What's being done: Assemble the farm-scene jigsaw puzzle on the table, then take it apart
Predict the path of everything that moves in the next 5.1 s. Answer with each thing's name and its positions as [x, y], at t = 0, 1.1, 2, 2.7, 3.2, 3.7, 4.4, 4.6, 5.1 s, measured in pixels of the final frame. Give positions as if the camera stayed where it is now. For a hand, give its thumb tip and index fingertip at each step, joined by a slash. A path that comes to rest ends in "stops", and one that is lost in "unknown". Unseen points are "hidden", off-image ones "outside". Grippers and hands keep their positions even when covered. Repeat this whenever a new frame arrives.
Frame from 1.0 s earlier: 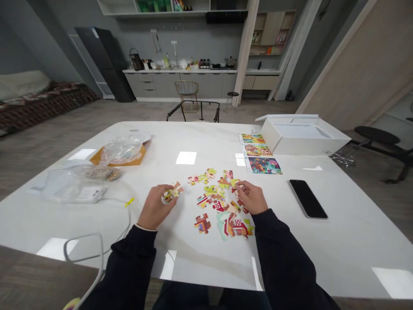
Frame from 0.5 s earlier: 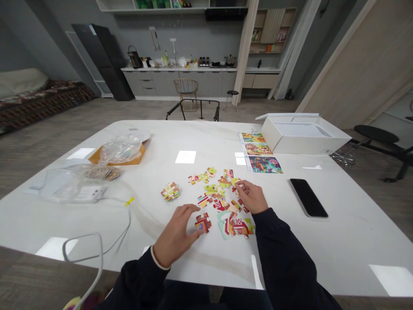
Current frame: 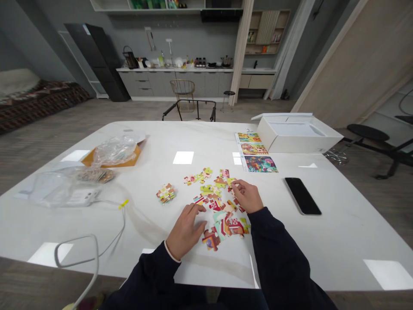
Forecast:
red barn puzzle piece marked 18: [236, 224] [236, 224] [241, 235] stops
red-brown puzzle piece with blue spot: [211, 239] [174, 191] hidden hidden hidden hidden hidden hidden hidden
mint and red puzzle piece: [222, 224] [167, 201] [167, 192] hidden hidden hidden hidden hidden hidden
mint-edged puzzle piece: hidden [221, 219] hidden [166, 195] [166, 192] [166, 192] hidden hidden hidden
tan and red puzzle piece: hidden [230, 208] [230, 208] [230, 208] [230, 208] [230, 208] [167, 190] stops
left hand: [203, 224]/[207, 215] [176, 201]/[174, 194] [234, 240]/[239, 227] [172, 200]/[167, 192] [199, 211]/[202, 204] [234, 216]/[230, 207] [170, 191]/[168, 189] [195, 202]/[196, 198] [212, 214]/[215, 208]
right hand: [233, 185]/[231, 187] [232, 185]/[231, 186] [235, 182]/[234, 184] [234, 183]/[233, 185] [233, 184]/[232, 186] [236, 182]/[235, 185] [235, 182]/[234, 185] [235, 182]/[234, 185] [242, 179]/[241, 182]

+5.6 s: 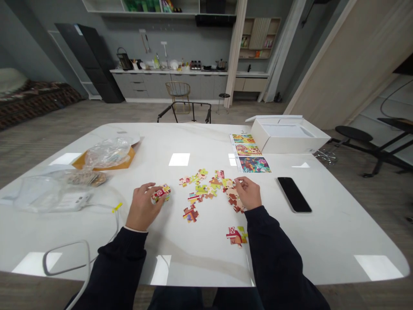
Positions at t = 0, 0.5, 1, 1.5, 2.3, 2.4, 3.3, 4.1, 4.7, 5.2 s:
cream and brown puzzle piece: [233, 195] [231, 198] [215, 202] hidden hidden hidden [205, 211] stops
left hand: [164, 193]/[162, 189] [230, 203]/[230, 195] [209, 206]/[213, 196] [231, 214]/[231, 206] [233, 227]/[237, 219] [226, 209]/[229, 203] [202, 197]/[201, 185] [173, 191]/[170, 186] [223, 197]/[223, 193] [168, 193]/[168, 188]
right hand: [236, 180]/[235, 183] [236, 190]/[236, 191] [235, 186]/[235, 190] [240, 182]/[238, 183] [243, 185]/[243, 181] [240, 187]/[241, 183] [244, 182]/[245, 187] stops

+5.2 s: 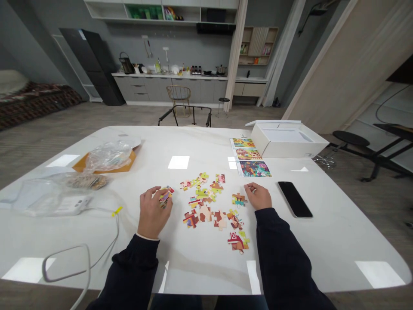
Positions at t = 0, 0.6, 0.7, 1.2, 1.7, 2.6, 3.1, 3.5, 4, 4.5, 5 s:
pink corner puzzle piece: [221, 178] [221, 178] [221, 178] [221, 178] [221, 178] [221, 178] [221, 178] [221, 178] [221, 178] [221, 178] [229, 196]
lime green puzzle piece: [203, 194] [203, 194] [204, 195] [223, 219] [224, 223] stops
orange and green puzzle piece: [216, 187] [216, 187] [216, 187] [216, 187] [216, 187] [216, 187] [216, 187] [216, 187] [225, 200] [225, 207] [225, 207]
yellow multicolored puzzle piece: hidden hidden hidden hidden [212, 205] [213, 205] [165, 190] [167, 196] [163, 196] stops
left hand: [169, 197]/[170, 192] [204, 200]/[202, 190] [203, 201]/[203, 191] [217, 218]/[218, 207] [191, 211]/[199, 200] [212, 207]/[213, 201] [167, 192]/[160, 184] [175, 195]/[175, 190] [218, 205]/[221, 198] [214, 197]/[214, 187] [227, 198]/[230, 194]

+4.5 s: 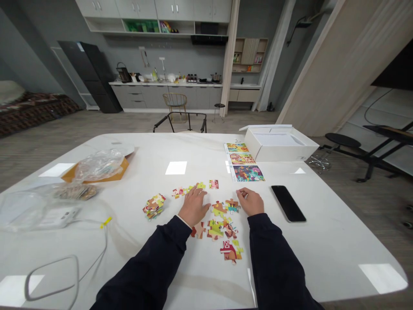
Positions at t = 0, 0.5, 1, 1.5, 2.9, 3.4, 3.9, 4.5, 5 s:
pink corner puzzle piece: [214, 184] [222, 202] [168, 190] [157, 199] stops
teal and orange puzzle piece: [232, 206] [232, 206] [232, 206] [232, 206] [232, 206] [232, 206] [229, 196] [226, 186] [222, 173]
brown puzzle piece with purple stripe: [181, 231] [181, 231] [181, 231] [181, 231] [181, 231] [182, 233] [183, 234] [183, 211] [182, 193]
left hand: [207, 204]/[207, 194] [220, 204]/[224, 200] [170, 193]/[170, 187] [191, 199]/[191, 190] [182, 219]/[186, 207] [193, 207]/[198, 199] [196, 244]/[189, 215] [203, 212]/[200, 196] [201, 192]/[199, 181]
right hand: [238, 192]/[238, 195] [239, 192]/[239, 196] [239, 192]/[240, 196] [240, 192]/[240, 196] [239, 192]/[239, 196] [238, 192]/[239, 196] [222, 224]/[225, 200] [211, 210]/[215, 193] [205, 184]/[209, 174]

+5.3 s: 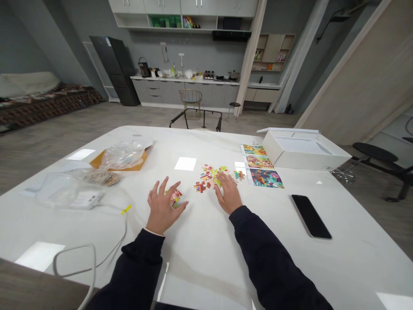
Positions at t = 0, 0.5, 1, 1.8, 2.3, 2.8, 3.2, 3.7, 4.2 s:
pink corner puzzle piece: [176, 195] hidden hidden [172, 198] [175, 186] [190, 196] [222, 224] [226, 227] [222, 206]
left hand: [185, 201]/[180, 185] [176, 199]/[180, 189] [178, 201]/[179, 185] [170, 206]/[176, 193] [178, 194]/[174, 178] [190, 201]/[189, 187] [224, 229]/[227, 210] [221, 230]/[226, 216] [223, 219]/[216, 201]
right hand: [217, 187]/[215, 176] [200, 198]/[197, 186] [210, 191]/[209, 180] [234, 189]/[231, 181] [234, 189]/[234, 181] [235, 188]/[234, 182] [250, 191]/[248, 187] [233, 201]/[232, 202] [226, 206]/[230, 208]

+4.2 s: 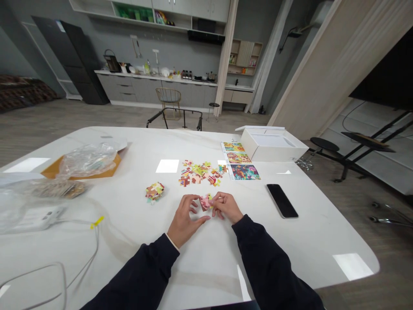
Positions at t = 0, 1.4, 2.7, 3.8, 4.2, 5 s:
pink corner puzzle piece: [206, 202] [206, 206] [207, 208] [202, 204] [191, 224] [183, 238]
left hand: [207, 215]/[200, 198] [203, 213]/[201, 200] [202, 215]/[202, 204] [205, 212]/[198, 197] [190, 229]/[194, 215] [157, 198]/[152, 190]

